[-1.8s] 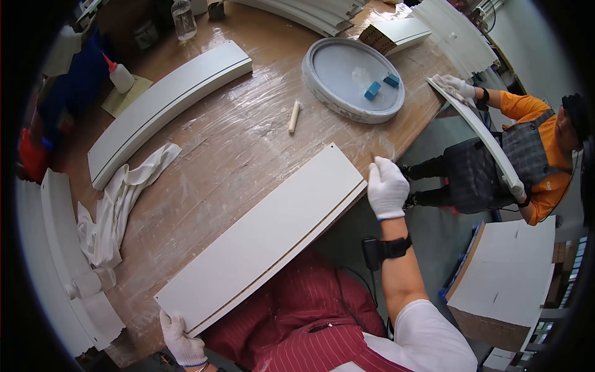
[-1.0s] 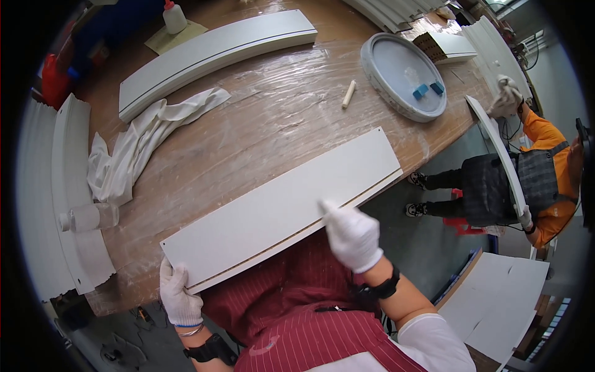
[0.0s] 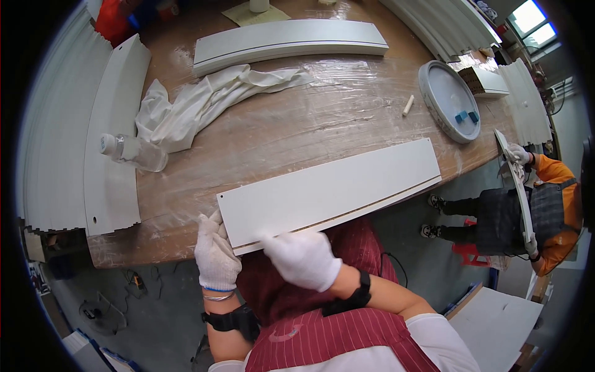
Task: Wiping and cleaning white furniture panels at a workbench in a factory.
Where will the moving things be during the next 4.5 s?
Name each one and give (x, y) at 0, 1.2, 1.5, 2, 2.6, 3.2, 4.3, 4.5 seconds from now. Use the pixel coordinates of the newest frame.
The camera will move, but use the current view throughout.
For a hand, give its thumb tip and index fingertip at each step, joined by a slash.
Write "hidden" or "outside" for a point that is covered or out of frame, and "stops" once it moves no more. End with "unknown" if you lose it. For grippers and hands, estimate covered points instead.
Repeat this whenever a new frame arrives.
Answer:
white grooved furniture panel: (333, 193) (336, 189) (344, 193) (353, 178) (323, 187) (322, 191) (333, 200) (340, 193)
thin metal scraper blade: (260, 239) (408, 171) (477, 170) (489, 152) (535, 164) hidden (402, 153) (390, 156)
left hand: (200, 214)/(228, 202) (193, 212)/(220, 200) (218, 252)/(211, 227) (235, 252)/(228, 212) (203, 231)/(215, 220) (210, 225)/(219, 219) (192, 220)/(220, 206) (191, 220)/(220, 206)
right hand: (282, 237)/(273, 231) (410, 179)/(410, 168) (478, 173)/(479, 172) (490, 158)/(484, 157) (527, 176)/(524, 177) (402, 167)/(399, 152) (395, 166)/(398, 152) (317, 192)/(316, 179)

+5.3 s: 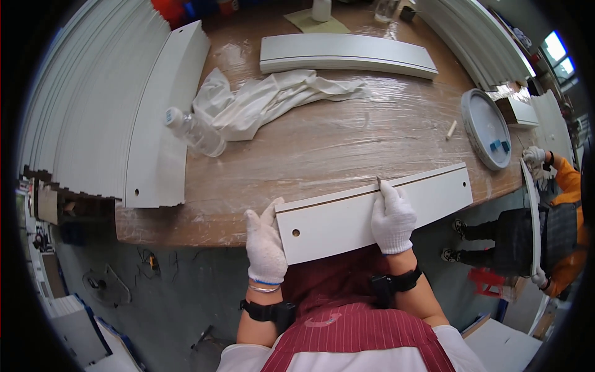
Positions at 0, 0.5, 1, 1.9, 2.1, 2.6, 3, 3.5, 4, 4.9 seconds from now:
white grooved furniture panel: (370, 214) (375, 211) (375, 211) (379, 210) (382, 207) (376, 210) (381, 204) (381, 210) (381, 204) (380, 200)
thin metal scraper blade: (379, 181) hidden hidden hidden hidden hidden hidden hidden (298, 218) (418, 194)
left hand: (243, 212)/(280, 200) (244, 211)/(287, 199) (243, 211)/(289, 198) (245, 207)/(291, 196) (234, 210)/(280, 200) (234, 209)/(273, 201) (234, 209)/(272, 200) (240, 214)/(281, 199) (231, 213)/(275, 198) (248, 207)/(278, 191)
right hand: (373, 198)/(375, 181) (313, 214)/(308, 196) (297, 225)/(289, 207) (303, 223)/(302, 209) (309, 224)/(303, 206) (463, 171)/(466, 166) (326, 206)/(326, 196) (296, 218)/(292, 203) (319, 230)/(310, 211) (418, 209)/(422, 192)

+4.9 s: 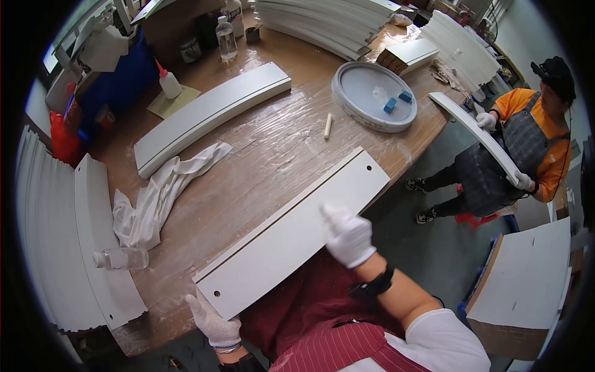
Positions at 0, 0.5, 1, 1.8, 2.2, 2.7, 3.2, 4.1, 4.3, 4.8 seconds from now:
white grooved furniture panel: (293, 234) (296, 230) (291, 225) (292, 234) (277, 247) (286, 238) (285, 241) (289, 239) (299, 235) (310, 223)
thin metal scraper blade: (324, 210) (331, 180) (320, 198) (333, 213) (286, 238) (230, 265) (357, 135) (275, 184) stops
blue sponge block: (390, 105) (390, 105) (390, 105) (390, 105) (390, 105) (390, 105) (390, 105) (390, 105) (390, 105) (383, 92)
left hand: (183, 297)/(203, 272) (185, 294)/(208, 266) (191, 295)/(202, 274) (182, 299)/(205, 269) (182, 305)/(205, 270) (191, 299)/(203, 271) (215, 301)/(196, 279) (215, 286)/(185, 277) (274, 268)/(242, 242) (328, 254)/(298, 213)
right hand: (332, 223)/(326, 207) (325, 198)/(324, 189) (327, 213)/(319, 194) (328, 228)/(326, 220) (250, 308)/(240, 305) (246, 275)/(236, 264) (358, 142)/(360, 135) (397, 128)/(405, 112) (387, 111)/(394, 94) (380, 96)/(384, 86)

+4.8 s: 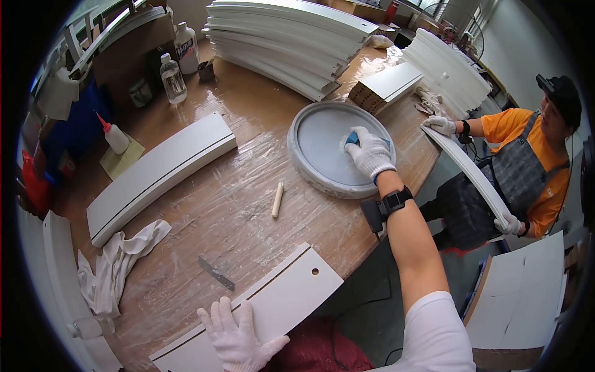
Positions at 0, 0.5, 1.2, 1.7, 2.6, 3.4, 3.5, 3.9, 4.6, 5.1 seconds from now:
white grooved furniture panel: (260, 312) (256, 317) (255, 322) (257, 318) (257, 313) (258, 314) (258, 315) (258, 315) (234, 333) (209, 350)
blue sponge block: (352, 139) (345, 151) (299, 250) (315, 239) (345, 178) (346, 170) (330, 207) (321, 232) (337, 229) (243, 298)
left hand: (283, 339)/(245, 304) (287, 338)/(243, 309) (288, 338)/(245, 308) (286, 338)/(246, 308) (283, 339)/(244, 309) (288, 336)/(244, 308) (288, 337)/(244, 308) (288, 337)/(247, 308) (297, 330)/(256, 296) (164, 364)/(142, 355)
right hand: (349, 144)/(354, 129) (339, 163)/(345, 139) (307, 253)/(290, 239) (320, 242)/(309, 226) (341, 185)/(346, 165) (340, 179)/(343, 158) (326, 215)/(328, 191) (319, 241)/(316, 222) (338, 234)/(338, 209) (257, 304)/(236, 278)

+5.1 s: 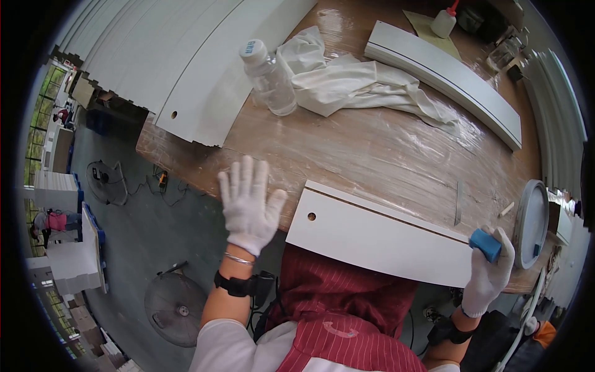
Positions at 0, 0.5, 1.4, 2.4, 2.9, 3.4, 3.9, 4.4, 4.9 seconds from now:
white grooved furniture panel: (381, 237) (381, 237) (381, 237) (419, 251) (421, 257) (444, 255) (424, 241) stops
blue sponge block: (484, 245) (314, 180) (340, 217) (472, 295) (438, 301) (456, 314) (477, 269) (484, 283) (505, 257)
left hand: (289, 196)/(271, 164) (262, 187)/(247, 164) (261, 185)/(250, 161) (268, 180)/(269, 157) (271, 217)/(289, 186) (286, 244)/(298, 220) (281, 190)/(293, 186) (275, 190)/(284, 187) (278, 195)/(290, 190)
right hand: (475, 254)/(498, 231) (321, 189)/(309, 162) (348, 230)/(337, 200) (470, 294)/(482, 294) (444, 304)/(445, 292) (455, 325)/(462, 297) (478, 276)/(481, 259) (479, 281)/(492, 281) (501, 258)/(515, 252)

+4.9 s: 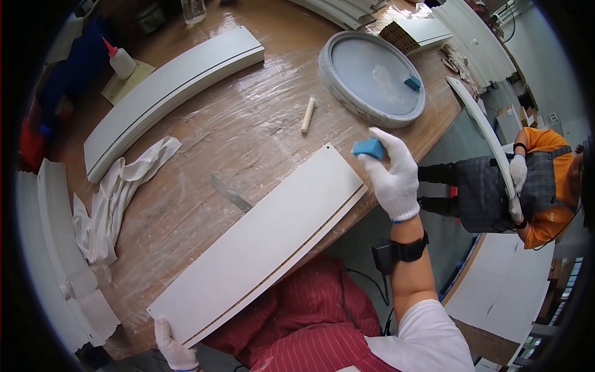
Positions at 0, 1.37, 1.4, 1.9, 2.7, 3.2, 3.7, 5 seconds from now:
white grooved furniture panel: (260, 244) (187, 307) (186, 306) (195, 304) (190, 309) (196, 312) (248, 265) (255, 242)
blue sponge block: (368, 149) (129, 318) (128, 319) (130, 323) (188, 362) (208, 342) (362, 212) (385, 103)
left hand: (158, 320)/(164, 305) (140, 323)/(173, 292) (139, 324)/(173, 292) (144, 316)/(171, 287) (140, 317)/(169, 288) (139, 319)/(166, 294) (159, 317)/(161, 299) (164, 318)/(160, 299)
right hand: (364, 156)/(374, 131) (153, 304)/(134, 294) (149, 305)/(131, 296) (149, 303)/(133, 298) (217, 343)/(194, 346) (228, 333)/(206, 330) (356, 209)/(373, 193) (228, 307)/(206, 273)

